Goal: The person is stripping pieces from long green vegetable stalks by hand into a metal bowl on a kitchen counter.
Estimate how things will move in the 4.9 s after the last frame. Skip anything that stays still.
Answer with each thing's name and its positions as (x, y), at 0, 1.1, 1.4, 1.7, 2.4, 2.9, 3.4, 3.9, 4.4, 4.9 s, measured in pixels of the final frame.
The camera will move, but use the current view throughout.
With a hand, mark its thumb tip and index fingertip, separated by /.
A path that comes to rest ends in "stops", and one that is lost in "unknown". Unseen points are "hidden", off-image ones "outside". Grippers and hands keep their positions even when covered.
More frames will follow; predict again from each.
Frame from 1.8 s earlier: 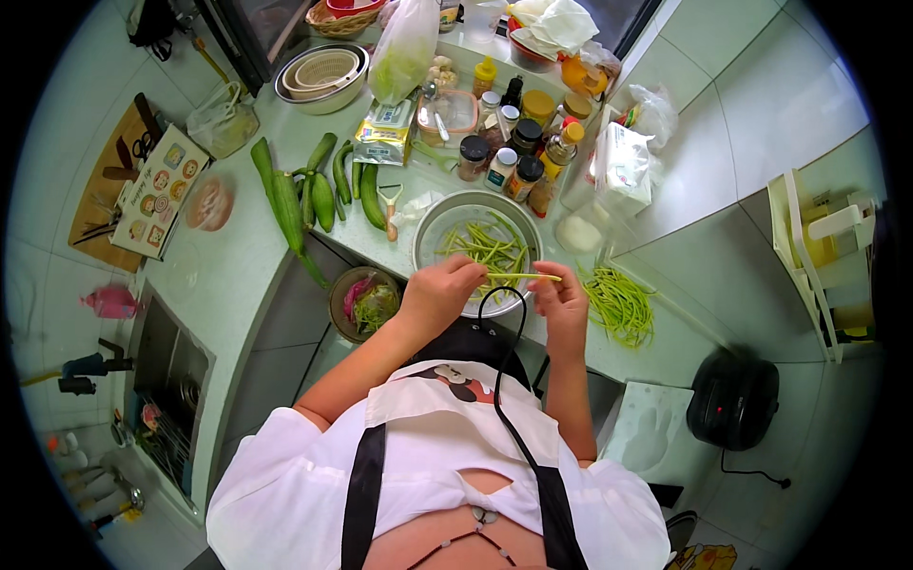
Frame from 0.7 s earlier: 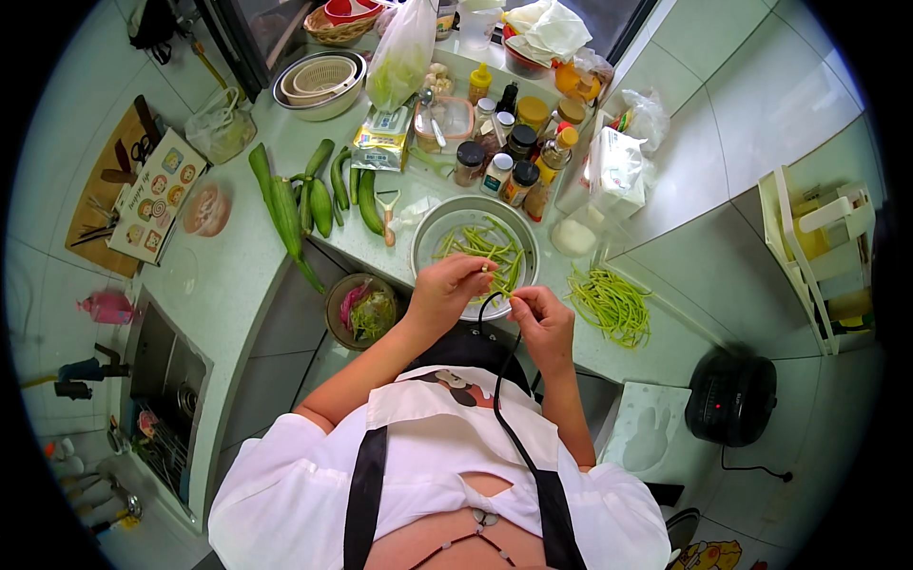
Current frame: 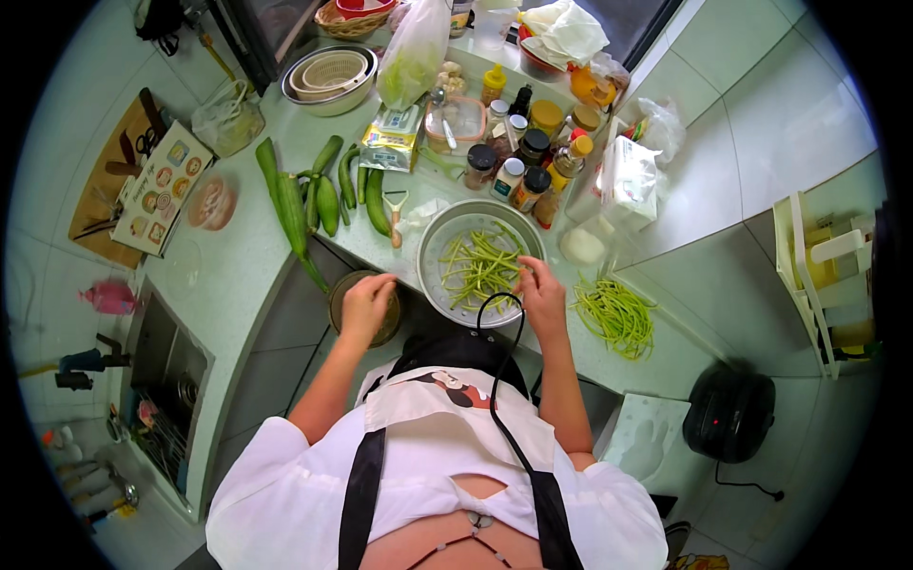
thin green vegetable stalk: hidden hidden hidden (573, 280) (493, 296) (478, 300) (484, 298) (502, 270) (517, 290) (503, 277)
left hand: (393, 287)/(393, 279) (404, 312)/(401, 308) (441, 318)/(439, 312) (464, 312)/(462, 306) (468, 295)/(468, 290) (452, 260)/(452, 251) (466, 254)/(464, 248) (468, 256)/(464, 237) (482, 274)/(492, 258) (474, 256)/(476, 247)
right hand: (523, 272)/(522, 264) (590, 285)/(591, 281) (588, 278)/(589, 278) (568, 280)/(570, 268) (504, 304)/(511, 298) (496, 311)/(500, 303) (494, 314)/(499, 304) (529, 297)/(531, 289) (538, 303)/(541, 293) (520, 299)/(523, 292)

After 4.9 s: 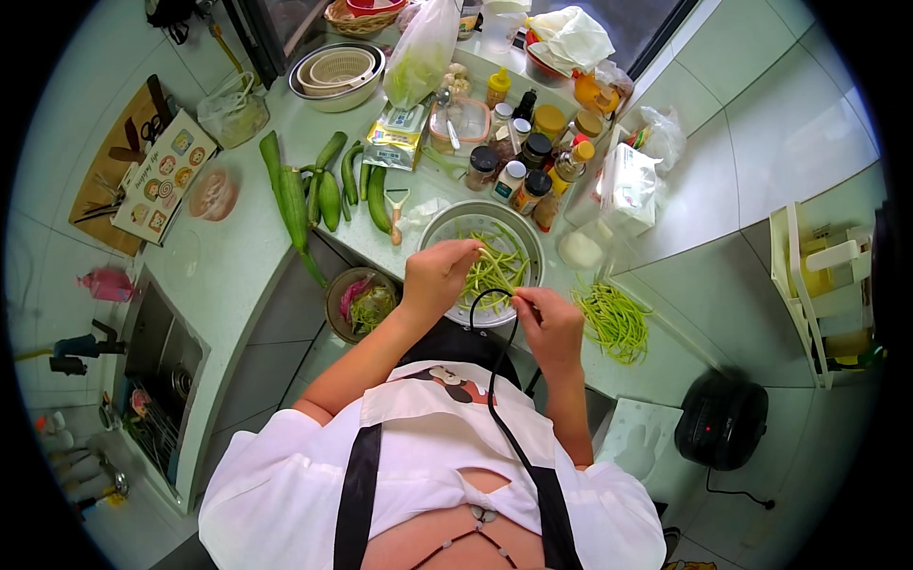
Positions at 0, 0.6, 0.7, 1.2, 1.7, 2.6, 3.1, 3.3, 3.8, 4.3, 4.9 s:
thin green vegetable stalk: (502, 278) (495, 277) (496, 277) (500, 285) (507, 283) (506, 281) (498, 285) (498, 288) (502, 288) (561, 271) (553, 274)
left hand: (474, 256)/(476, 247) (491, 266)/(492, 240) (492, 267)/(493, 242) (487, 265)/(493, 260) (476, 261)/(482, 240) (487, 270)/(491, 251) (494, 274)/(499, 257) (496, 278)/(502, 268) (496, 293)/(502, 275) (382, 283)/(382, 277) (354, 301)/(348, 292)
right hand: (518, 300)/(521, 293) (513, 299)/(518, 294) (512, 300)/(517, 294) (509, 300)/(514, 294) (526, 295)/(527, 292) (514, 302)/(521, 299) (505, 303)/(512, 298) (505, 304)/(512, 298) (516, 302)/(521, 298) (558, 282)/(550, 276) (544, 279)/(542, 273)

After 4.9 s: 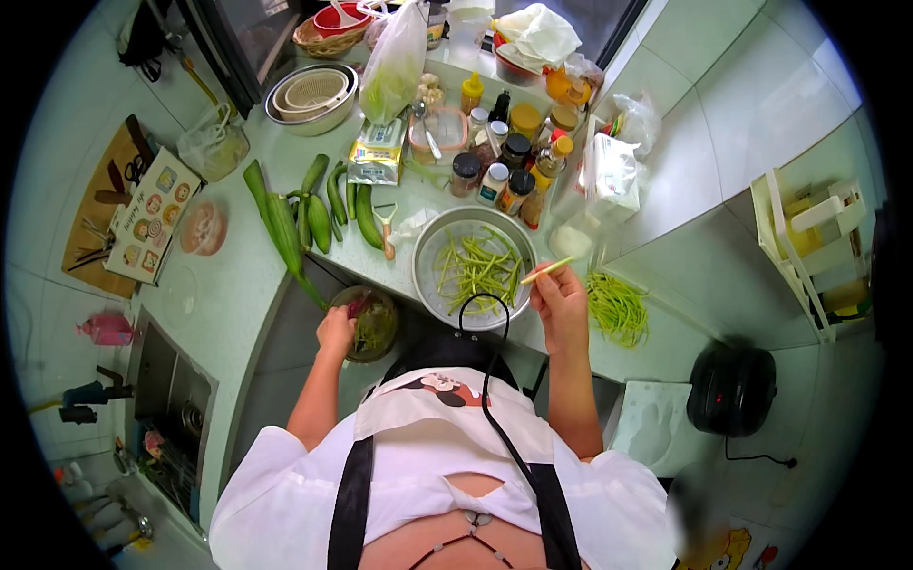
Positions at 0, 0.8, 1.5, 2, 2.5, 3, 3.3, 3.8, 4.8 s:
thin green vegetable stalk: (548, 269) (526, 288) (517, 288) (523, 281) (508, 291) (520, 269) (517, 270) (508, 280) (503, 286)
left hand: (355, 320)/(348, 312) (495, 302)/(495, 293) (488, 294)/(489, 285) (493, 281)/(497, 271) (480, 265)/(479, 263) (496, 287)/(499, 283) (493, 287)/(496, 283) (485, 288)/(487, 291) (490, 284)/(497, 269)
right hand: (539, 275)/(536, 270) (516, 296)/(517, 286) (542, 279)/(535, 275) (549, 275)/(540, 276) (516, 294)/(521, 294) (543, 271)/(542, 276) (542, 273)/(535, 287) (535, 276)/(529, 289) (515, 285)/(510, 309)

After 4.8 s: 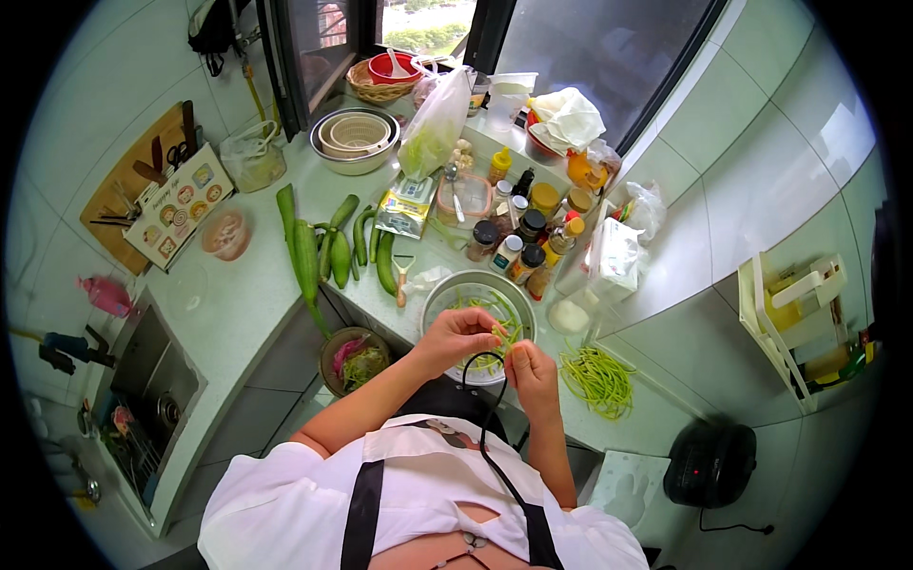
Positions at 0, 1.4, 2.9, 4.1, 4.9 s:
left hand: (495, 340)/(503, 328) (345, 356)/(340, 355) (440, 346)/(442, 336) (492, 320)/(497, 310) (512, 323)/(506, 313)
right hand: (517, 344)/(509, 365) (518, 377)/(514, 382) (569, 390)/(573, 390) (545, 335)/(548, 331) (528, 345)/(531, 338)

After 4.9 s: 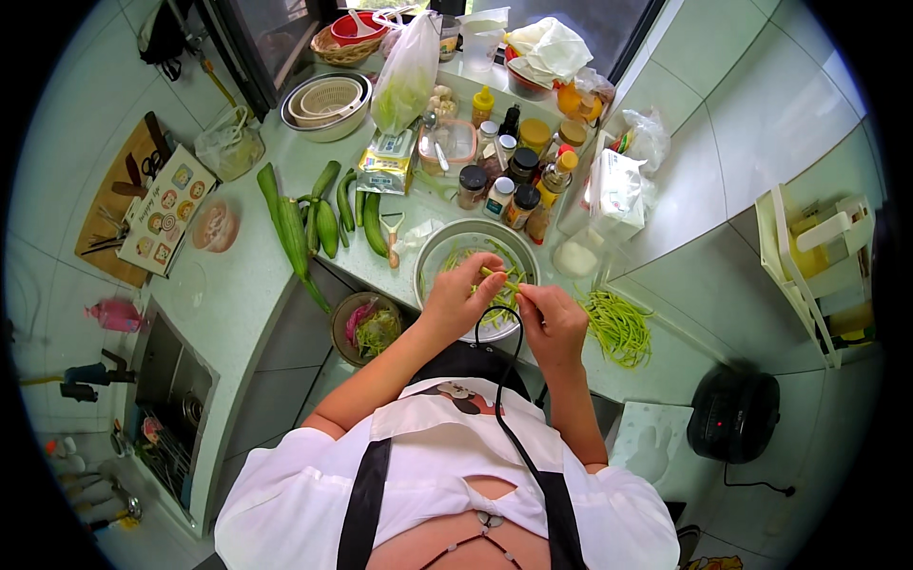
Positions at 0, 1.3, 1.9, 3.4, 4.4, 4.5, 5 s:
thin green vegetable stalk: (509, 285) (566, 269) (557, 276) (526, 287) (518, 283) (520, 285) (517, 293)
left hand: (502, 275)/(496, 264) (470, 308)/(473, 291) (358, 315)/(352, 309) (489, 272)/(500, 259) (508, 278)/(514, 254) (516, 287)/(518, 256) (515, 288)/(520, 272)
right hand: (522, 298)/(524, 290) (552, 277)/(549, 276) (566, 277)/(554, 267) (557, 296)/(541, 298) (530, 308)/(517, 333) (528, 308)/(518, 334) (524, 309)/(523, 329)

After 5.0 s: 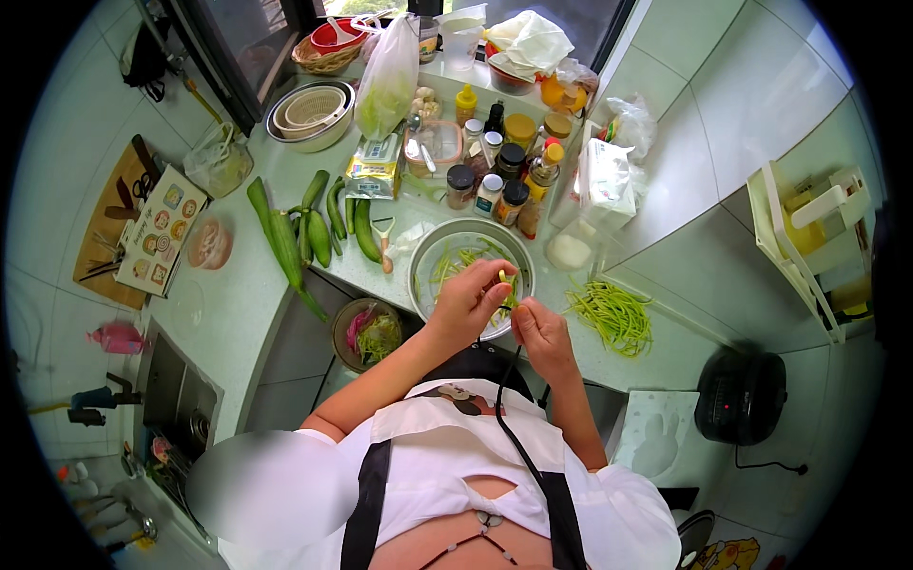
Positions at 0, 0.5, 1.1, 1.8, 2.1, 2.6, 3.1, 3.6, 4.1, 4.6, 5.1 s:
thin green vegetable stalk: (509, 291) (504, 299) (490, 298) hidden hidden hidden hidden hidden hidden hidden hidden
thin green vegetable stalk: hidden hidden hidden hidden hidden hidden (556, 277) (503, 283) (501, 283) (505, 276) (502, 296)
left hand: (507, 285)/(511, 269) (498, 283)/(491, 278) (471, 307)/(465, 302) (350, 326)/(346, 326) (347, 320)/(343, 315) (380, 307)/(378, 304) (456, 284)/(460, 263) (464, 273)/(459, 254) (455, 271)/(464, 254) (477, 267)/(477, 252) (493, 288)/(489, 267)
right hand: (518, 306)/(519, 326) (516, 303)/(514, 311) (507, 285)/(508, 290) (514, 301)/(516, 291) (563, 325)/(565, 319) (610, 321)/(616, 317) (575, 299)/(580, 293) (529, 307)/(535, 298) (521, 307)/(527, 295) (517, 305)/(522, 297) (517, 316)/(523, 308)

